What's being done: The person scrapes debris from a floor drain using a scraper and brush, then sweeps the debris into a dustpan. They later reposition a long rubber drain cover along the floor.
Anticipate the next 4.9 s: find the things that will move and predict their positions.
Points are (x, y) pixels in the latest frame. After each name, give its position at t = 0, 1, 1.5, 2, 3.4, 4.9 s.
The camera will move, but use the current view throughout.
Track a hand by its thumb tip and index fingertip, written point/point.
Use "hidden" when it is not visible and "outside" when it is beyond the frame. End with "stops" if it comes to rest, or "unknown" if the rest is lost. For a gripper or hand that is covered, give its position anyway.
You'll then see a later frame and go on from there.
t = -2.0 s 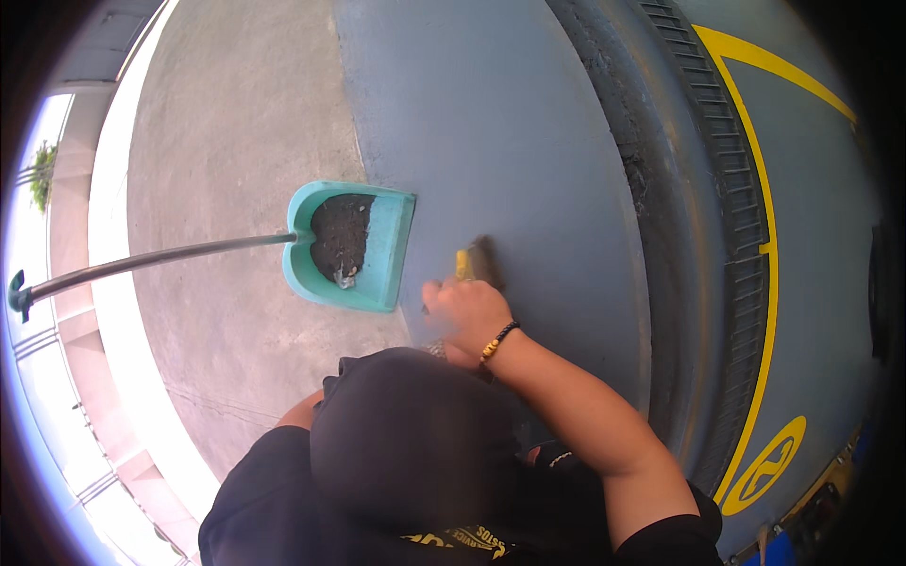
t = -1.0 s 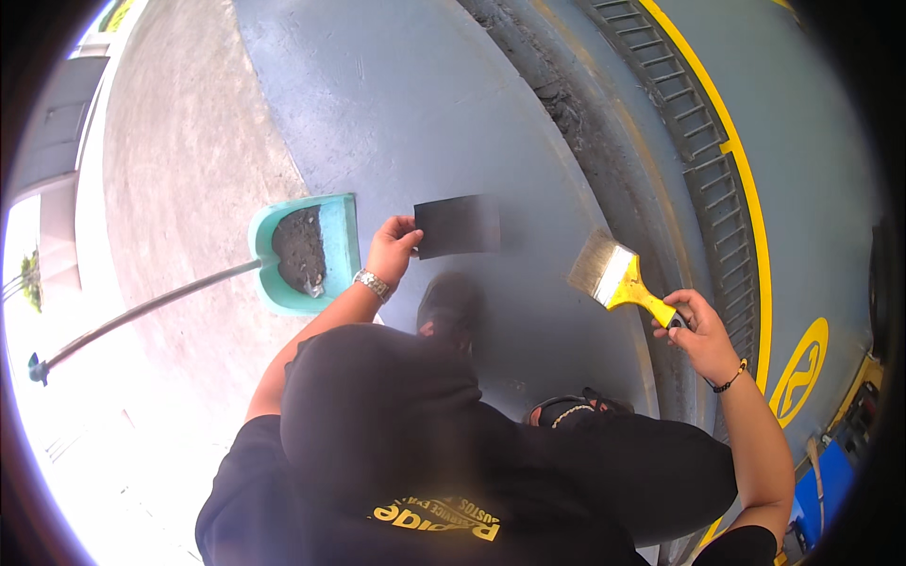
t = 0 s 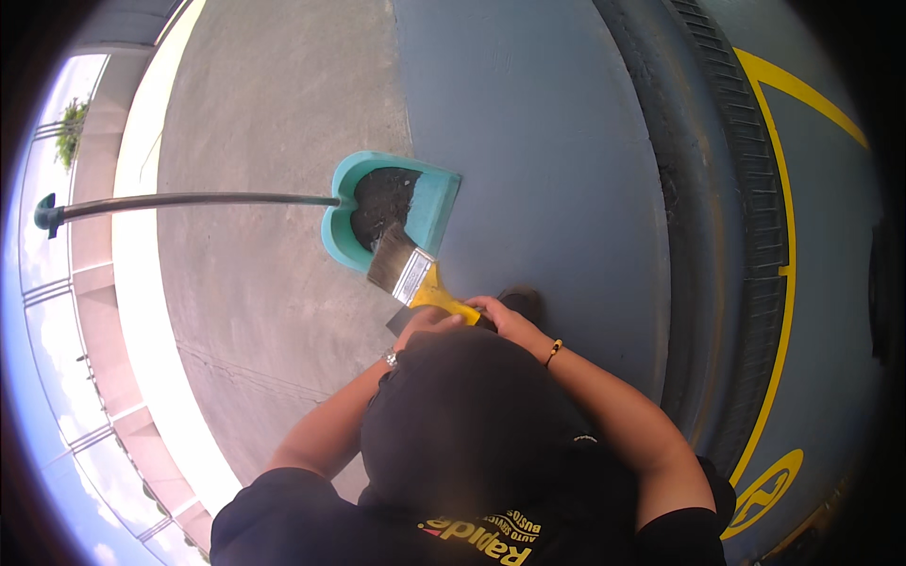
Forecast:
left hand: (454, 320)/(458, 306) (507, 206)/(512, 195) (598, 343)/(567, 283) outside outside outside
right hand: (476, 333)/(468, 303) (728, 438)/(734, 431) outside outside unknown

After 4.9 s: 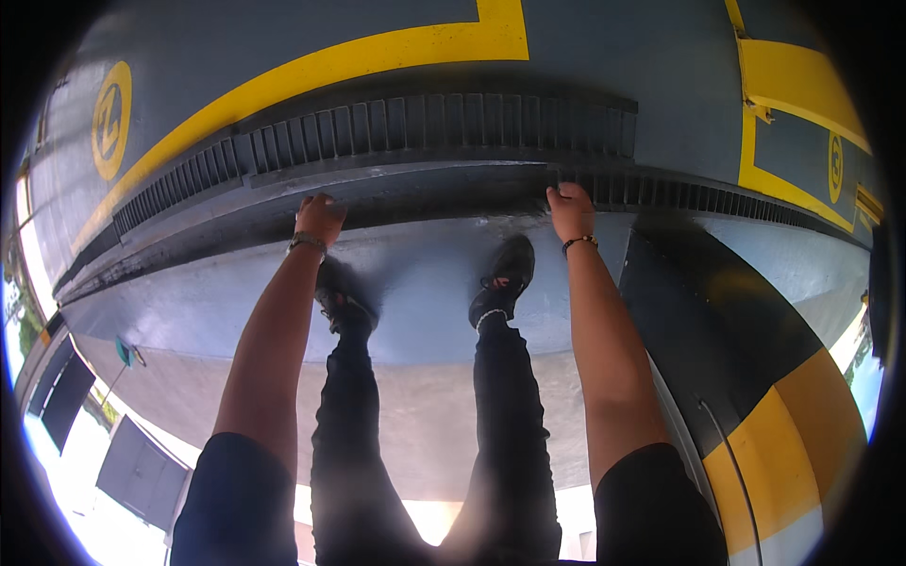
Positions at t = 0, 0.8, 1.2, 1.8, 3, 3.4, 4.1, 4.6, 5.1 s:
long black drain grate: (432, 127) (427, 189) (396, 238) (373, 209) stops
left hand: (341, 208)/(324, 198) (346, 203)/(321, 198) (279, 258)/(262, 253) (253, 236)/(241, 229) (346, 305)/(331, 296) (293, 375)/(298, 357) (197, 332)/(214, 327) (129, 287)/(158, 286) (179, 166)/(204, 157)
right hand: (547, 188)/(561, 185) (565, 187)/(592, 181) (480, 227)/(506, 218) (452, 205)/(477, 196) (465, 289)/(485, 273) (453, 322)/(469, 317) (158, 177)/(171, 152) (114, 225)/(121, 208) (134, 203)/(133, 200)

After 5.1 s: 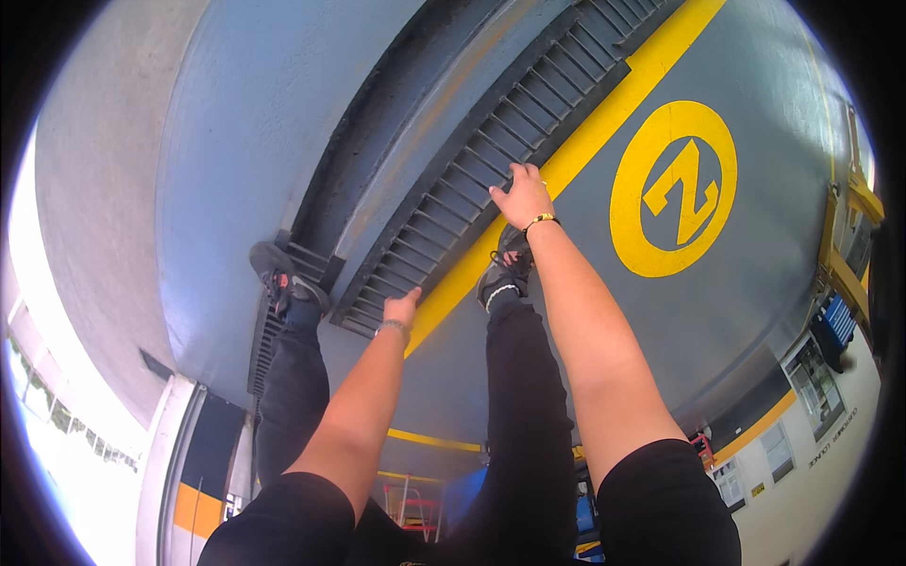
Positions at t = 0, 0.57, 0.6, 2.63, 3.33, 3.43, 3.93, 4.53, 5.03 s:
long black drain grate: (474, 191) (486, 191) (492, 191) (415, 107) (407, 106) (430, 96) (417, 59) stops
left hand: (415, 289)/(395, 298) (416, 252)/(411, 259) (418, 251)/(413, 257) (386, 133)/(360, 140) (387, 172)/(365, 168) (409, 198)/(387, 191) (344, 321)/(335, 312) (173, 306)/(171, 298) outside
right hand: (495, 189)/(515, 165) (507, 136)/(537, 124) (513, 129)/(543, 118) outside outside outside (438, 258)/(456, 242) (709, 168)/(697, 159) unknown

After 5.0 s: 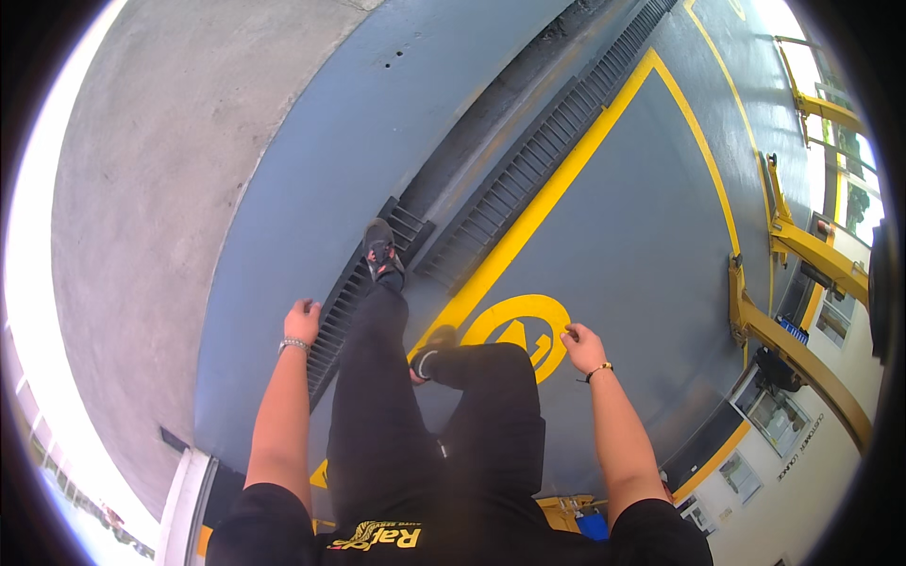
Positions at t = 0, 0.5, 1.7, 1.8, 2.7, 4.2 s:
long black drain grate: (510, 188) (510, 188) (515, 123) (507, 114) (486, 118) (495, 97)
left hand: (316, 302)/(309, 300) (469, 261)/(458, 268) (496, 146)/(479, 157) (489, 135)/(469, 148) (467, 138)/(450, 153) (626, 131)/(613, 124)
right hand: (564, 335)/(569, 328) (553, 191)/(557, 181) (563, 63)/(584, 62) (556, 51)/(581, 46) (528, 54)/(548, 38) (722, 155)/(720, 155)

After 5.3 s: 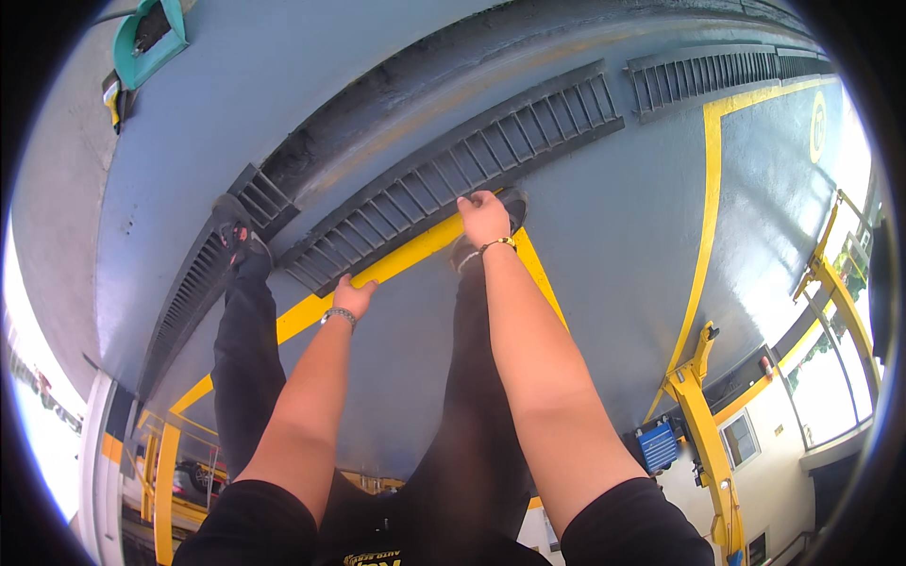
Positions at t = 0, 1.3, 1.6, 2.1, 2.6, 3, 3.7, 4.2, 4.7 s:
long black drain grate: (453, 173) (469, 98) (454, 80) (438, 65) (429, 79) (432, 87) (421, 71) stops
left hand: (373, 281)/(347, 275) (391, 131)/(356, 133) (366, 121)/(335, 132) (359, 107)/(335, 117) (362, 123)/(345, 113) (384, 192)/(377, 177) (252, 170)/(231, 157) (704, 232)/(683, 204) (685, 99)/(665, 101)
right hand: (460, 203)/(476, 199) (585, 35)/(626, 37) (548, 12)/(591, 10) outside outside/(564, 2) (516, 11)/(551, 11) (638, 307)/(641, 286) (736, 303)/(730, 296) (781, 124)/(770, 124)

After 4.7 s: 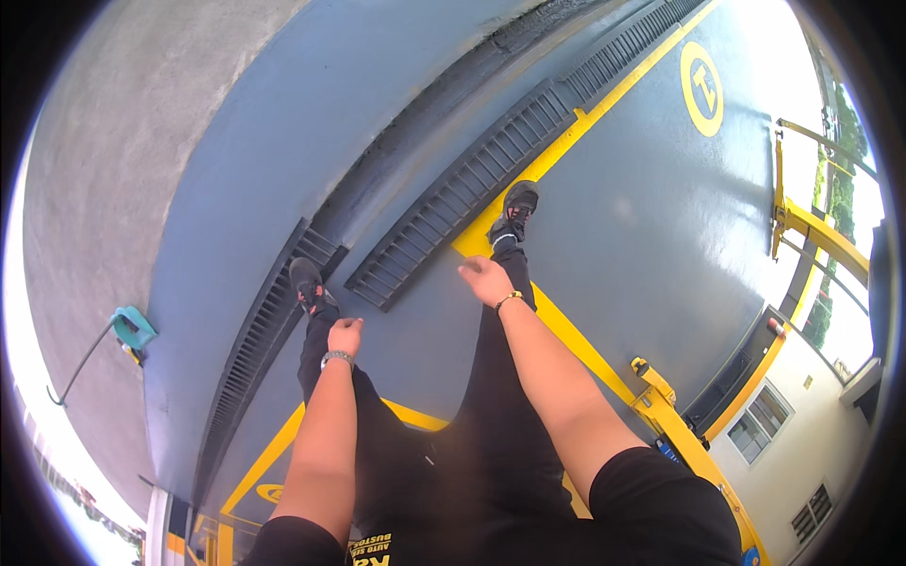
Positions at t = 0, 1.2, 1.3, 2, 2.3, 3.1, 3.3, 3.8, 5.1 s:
long black drain grate: (460, 191) (445, 141) (438, 131) (420, 130) (417, 132) (427, 111) stops
left hand: (357, 321)/(352, 323) (396, 190)/(374, 199) (389, 177)/(364, 189) (388, 168)/(353, 179) (382, 171)/(353, 183) (457, 340)/(447, 331) (431, 342)/(416, 333) (628, 180)/(612, 178) (613, 81)/(589, 89)
right hand: (462, 272)/(469, 265) (496, 84)/(518, 83) (489, 71)/(515, 67) (477, 65)/(498, 64) (471, 61)/(489, 61) (417, 277)/(423, 264) (409, 297)/(412, 293) (701, 207)/(702, 211) (654, 34)/(660, 31)

